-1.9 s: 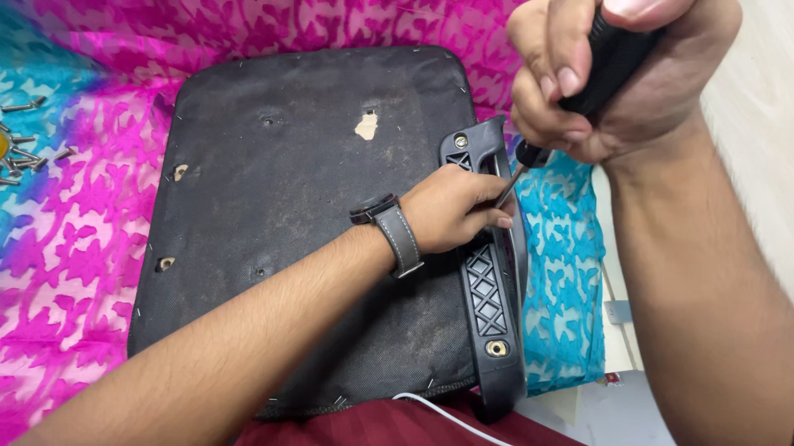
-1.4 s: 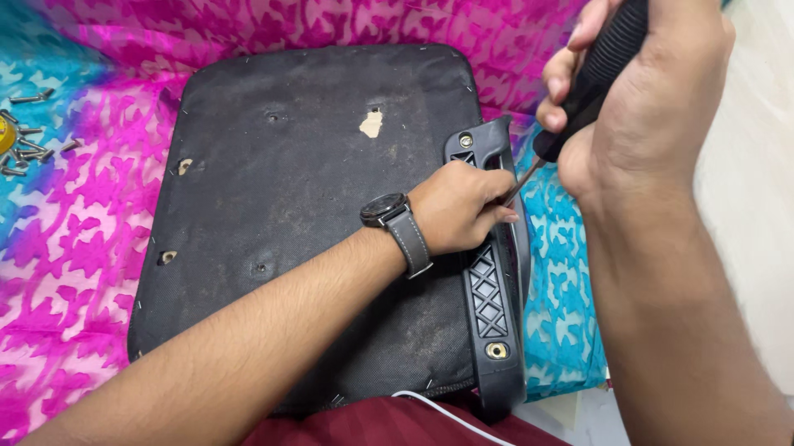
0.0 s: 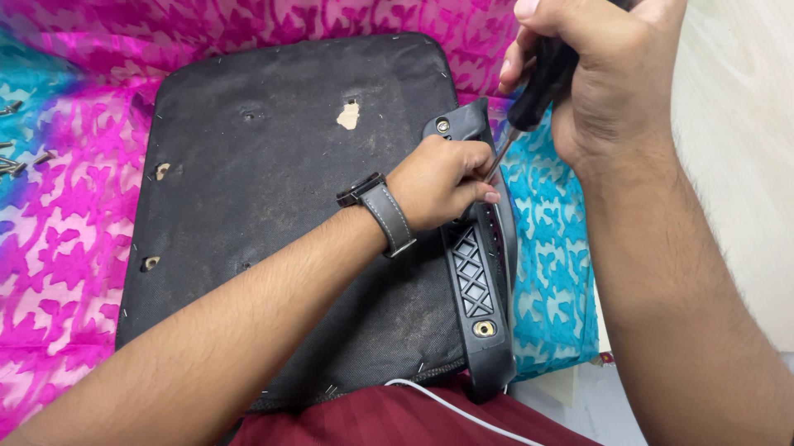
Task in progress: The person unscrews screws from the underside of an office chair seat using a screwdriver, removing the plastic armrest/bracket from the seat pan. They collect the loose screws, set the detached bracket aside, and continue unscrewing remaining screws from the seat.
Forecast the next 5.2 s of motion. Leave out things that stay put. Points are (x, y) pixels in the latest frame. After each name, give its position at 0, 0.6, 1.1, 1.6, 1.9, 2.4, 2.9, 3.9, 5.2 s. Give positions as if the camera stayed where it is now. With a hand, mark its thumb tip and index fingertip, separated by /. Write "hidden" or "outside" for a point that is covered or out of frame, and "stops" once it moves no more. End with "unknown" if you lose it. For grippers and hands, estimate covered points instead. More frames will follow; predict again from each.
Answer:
black-handled screwdriver: (531, 104) (631, 113) (519, 258) (511, 250) (510, 252) (509, 255) (516, 254) (593, 124) (528, 98)
left hand: (491, 189)/(484, 184) (475, 211)/(465, 188) (459, 220)/(457, 212) (466, 226)/(472, 216) (463, 225)/(471, 218) (451, 227)/(462, 222) (446, 232)/(463, 218) (471, 255)/(453, 174) (514, 161)/(489, 152)
right hand: (537, 14)/(536, 11) (587, 1)/(594, 12) (473, 198)/(474, 222) (480, 197)/(480, 208) (479, 199)/(480, 213) (479, 209)/(480, 221) (482, 205)/(488, 218) (653, 40)/(638, 75) (527, 51)/outside

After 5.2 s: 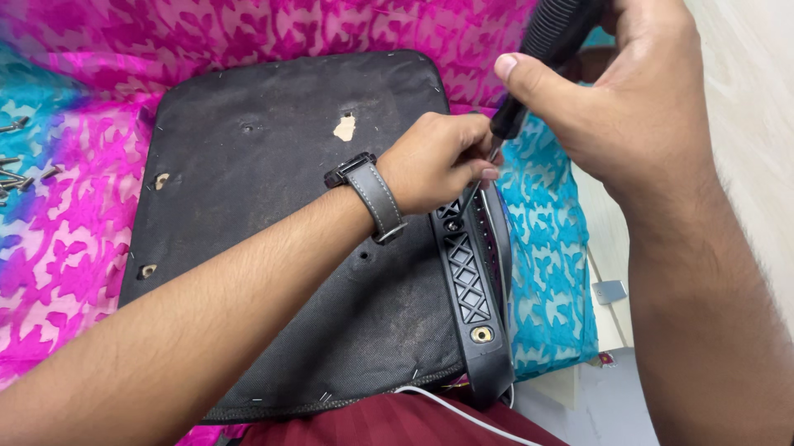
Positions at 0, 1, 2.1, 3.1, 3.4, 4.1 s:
black-handled screwdriver: (512, 111) (500, 266) (506, 239) (501, 259) (501, 257) (600, 148)
left hand: (502, 171)/(478, 163) (442, 235)/(450, 229) (451, 233)/(463, 217) (434, 235)/(453, 225) (438, 238)/(447, 227) (483, 279)/(443, 169)
right hand: (510, 68)/(544, 19) (473, 211)/(471, 232) (473, 197)/(465, 202) (471, 215)/(461, 212) (476, 214)/(469, 220) (672, 53)/(637, 98)

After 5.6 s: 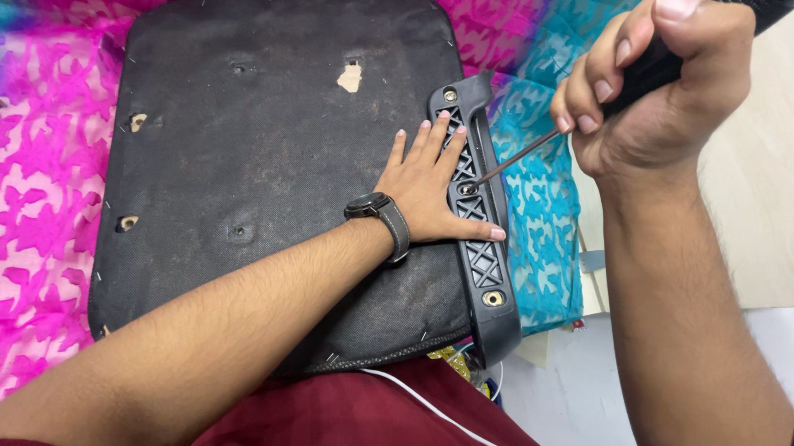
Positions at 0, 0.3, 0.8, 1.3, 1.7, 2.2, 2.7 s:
black-handled screwdriver: (602, 107) (599, 92) (594, 101) (577, 114) (572, 106) (578, 118) (663, 108)
left hand: (497, 241)/(453, 127) (501, 235)/(457, 122) (494, 232)/(455, 126) (489, 198)/(459, 127) (488, 203)/(456, 135) (471, 207)/(454, 181) (470, 205)/(464, 184)
right hand: (690, 17)/(635, 82) (768, 34)/(621, 102) (756, 34)/(609, 97) (713, 44)/(628, 92) (681, 14)/(645, 68) (697, 32)/(661, 65) (738, 5)/(689, 10)

